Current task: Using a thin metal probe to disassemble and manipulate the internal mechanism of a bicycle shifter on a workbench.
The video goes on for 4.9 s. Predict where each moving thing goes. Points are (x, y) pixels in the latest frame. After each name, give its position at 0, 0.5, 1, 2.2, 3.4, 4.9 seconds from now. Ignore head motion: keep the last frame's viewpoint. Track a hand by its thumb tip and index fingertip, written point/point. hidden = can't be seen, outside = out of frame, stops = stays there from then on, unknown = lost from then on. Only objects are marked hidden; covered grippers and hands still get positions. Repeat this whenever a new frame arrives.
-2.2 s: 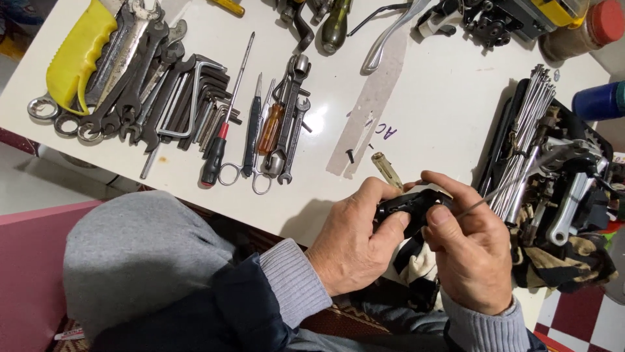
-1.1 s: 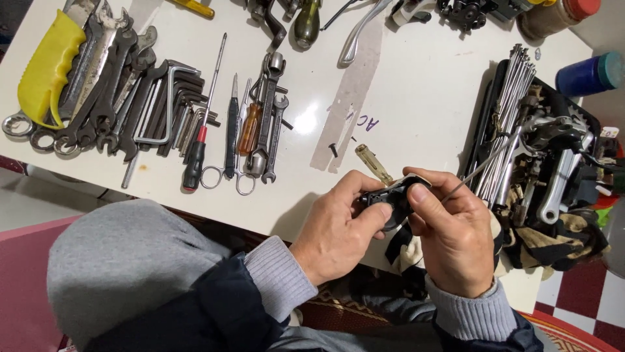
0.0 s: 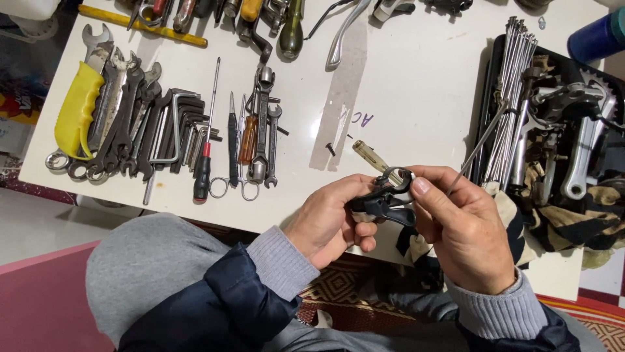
black bicycle shifter: (384, 198) (385, 198) (385, 196) (381, 190) (380, 178) (378, 179)
thin metal spoke probe: (470, 160) (469, 157) (439, 175) (509, 216) (528, 198) (457, 255)
left hand: (372, 185)/(384, 193) (371, 186)/(382, 194) (373, 185)/(382, 191) (369, 180)/(384, 188) (380, 189)/(375, 165) (378, 193)/(368, 184)
right hand: (418, 182)/(407, 173) (418, 181)/(406, 171) (398, 201)/(401, 160) (460, 202)/(461, 186) (499, 186)/(506, 168) (396, 207)/(396, 203)

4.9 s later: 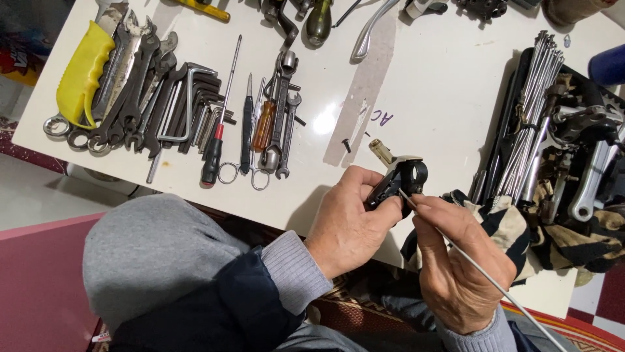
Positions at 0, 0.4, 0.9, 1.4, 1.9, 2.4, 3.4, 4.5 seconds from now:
thin metal spoke probe: (480, 271) (465, 277) (454, 277) (453, 276) (452, 278) (452, 277) (457, 275) (450, 273)
left hand: (399, 198)/(385, 186) (399, 198)/(384, 185) (402, 199)/(406, 175) (405, 205)/(408, 173) (397, 204)/(404, 173) (388, 198)/(393, 179) (388, 196)/(396, 185) (389, 200)/(396, 186)
right hand: (419, 214)/(420, 210) (413, 218)/(414, 217) (414, 214)/(415, 223) (421, 215)/(417, 228) (419, 219)/(416, 229) (418, 221)/(416, 229) (419, 218)/(415, 224) (414, 217)/(412, 225)

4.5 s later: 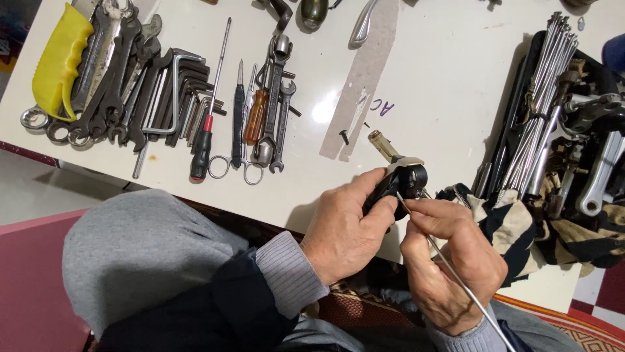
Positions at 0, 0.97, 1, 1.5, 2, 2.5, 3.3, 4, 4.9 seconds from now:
black bicycle shifter: (398, 186) (398, 185) (396, 186) (391, 181) (404, 193) (411, 201) (412, 205) (412, 206) (406, 201)
thin metal spoke probe: (457, 277) (459, 275) (456, 275) (492, 275) (518, 213) (472, 183) (494, 188) (490, 182) (478, 173)
left hand: (392, 198)/(400, 182) (391, 200)/(389, 182) (390, 200)/(387, 183) (388, 191)/(391, 180) (400, 201)/(403, 187) (411, 209)/(416, 191) (413, 218)/(418, 192) (411, 221)/(417, 194) (408, 215)/(408, 194)
right hand: (419, 216)/(417, 226) (416, 217)/(414, 225) (415, 219)/(413, 224) (443, 228)/(449, 218) (473, 185)/(448, 170) (434, 189)/(418, 170) (436, 193)/(423, 173) (438, 196)/(419, 173) (431, 187)/(413, 181)

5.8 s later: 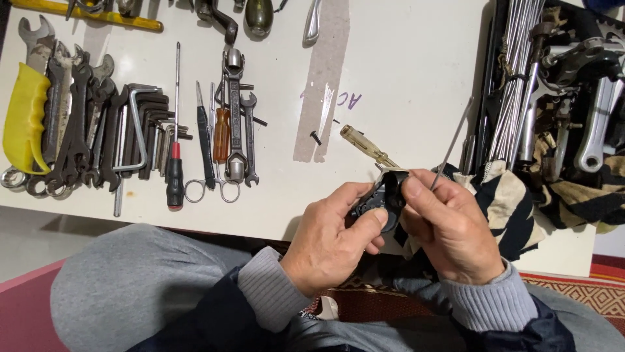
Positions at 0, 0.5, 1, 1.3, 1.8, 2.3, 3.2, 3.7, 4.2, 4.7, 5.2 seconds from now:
black bicycle shifter: (382, 198) (375, 189) (374, 189) (374, 189) (373, 188) (375, 188) (374, 190) (370, 189) (382, 192) (388, 204) (394, 202)
thin metal spoke probe: (446, 158) (524, 198) (493, 251) (486, 259) (472, 267) (486, 261) (475, 265) (477, 266) (465, 210) (455, 167) (462, 173)
left hand: (382, 212)/(385, 194) (374, 202)/(372, 185) (373, 204)/(375, 185) (373, 204)/(373, 186) (371, 204)/(372, 186) (371, 203)/(375, 188) (371, 206)/(376, 192) (369, 204)/(372, 188) (379, 206)/(380, 188) (386, 218)/(388, 194) (382, 199)/(385, 196)
right hand: (414, 179)/(407, 189) (548, 195)/(485, 187) (416, 216)/(411, 210) (414, 221)/(410, 216) (402, 225)/(400, 223) (410, 223)/(411, 219) (405, 220)/(401, 219) (406, 221)/(402, 221) (440, 193)/(424, 168) (412, 197)/(402, 181) (413, 195)/(403, 172)

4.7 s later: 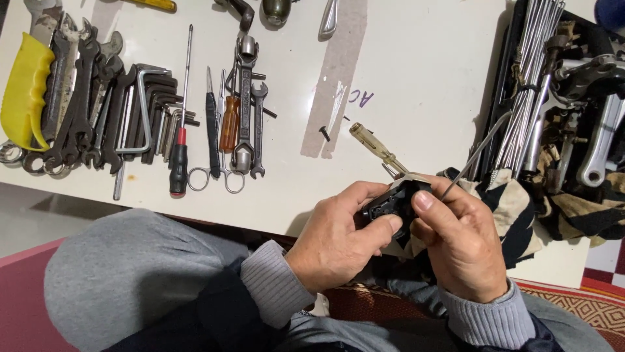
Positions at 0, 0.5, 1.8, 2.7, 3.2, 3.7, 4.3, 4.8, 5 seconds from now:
thin metal spoke probe: (465, 170) (472, 177) (480, 191) (479, 187) (478, 187) (488, 191) (497, 192) (500, 181) (506, 183)
left hand: (395, 217)/(395, 194) (392, 198)/(392, 195) (385, 205)/(385, 184) (389, 207)/(386, 194) (387, 208)/(388, 182) (388, 209)/(383, 188) (391, 207)/(386, 189) (388, 212)/(390, 188) (388, 214)/(390, 187)
right hand: (419, 197)/(410, 182) (422, 195)/(411, 173) (414, 227)/(417, 167) (418, 222)/(414, 173) (414, 228)/(410, 191) (412, 228)/(412, 182) (420, 222)/(420, 176) (423, 216)/(421, 179) (426, 214)/(421, 180)

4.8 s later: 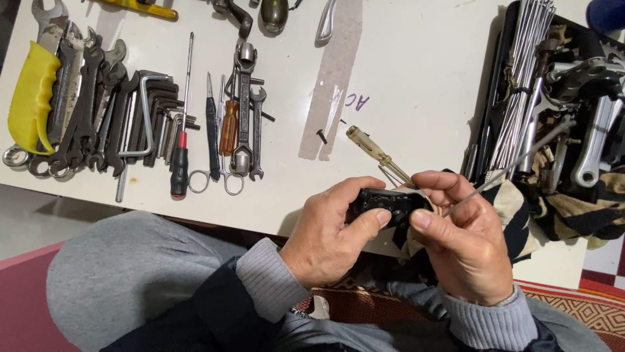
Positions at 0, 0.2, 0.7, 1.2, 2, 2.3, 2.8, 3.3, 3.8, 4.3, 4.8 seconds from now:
black bicycle shifter: (393, 204) (394, 205) (392, 209) (389, 207) (382, 199) (379, 197) stops
thin metal spoke probe: (490, 182) (497, 183) (486, 175) (488, 175) (524, 202) (507, 226) (486, 256) (483, 269) (498, 254) (481, 272) (470, 273)
left hand: (382, 213)/(385, 189) (382, 214)/(385, 188) (381, 217)/(384, 197) (380, 213)/(384, 197) (374, 200)/(373, 188) (372, 200)/(371, 188) (374, 201)/(371, 187) (371, 204)/(370, 193) (372, 202)/(372, 188) (372, 201)/(369, 184) (370, 202)/(367, 184)
right hand: (417, 216)/(415, 180) (419, 215)/(415, 182) (416, 218)/(418, 185) (414, 216)/(415, 184) (552, 186)/(492, 174) (482, 214)/(467, 208) (413, 222)/(411, 214) (405, 225)/(404, 224) (426, 221)/(427, 217) (409, 226)/(405, 222) (401, 229)/(398, 233)

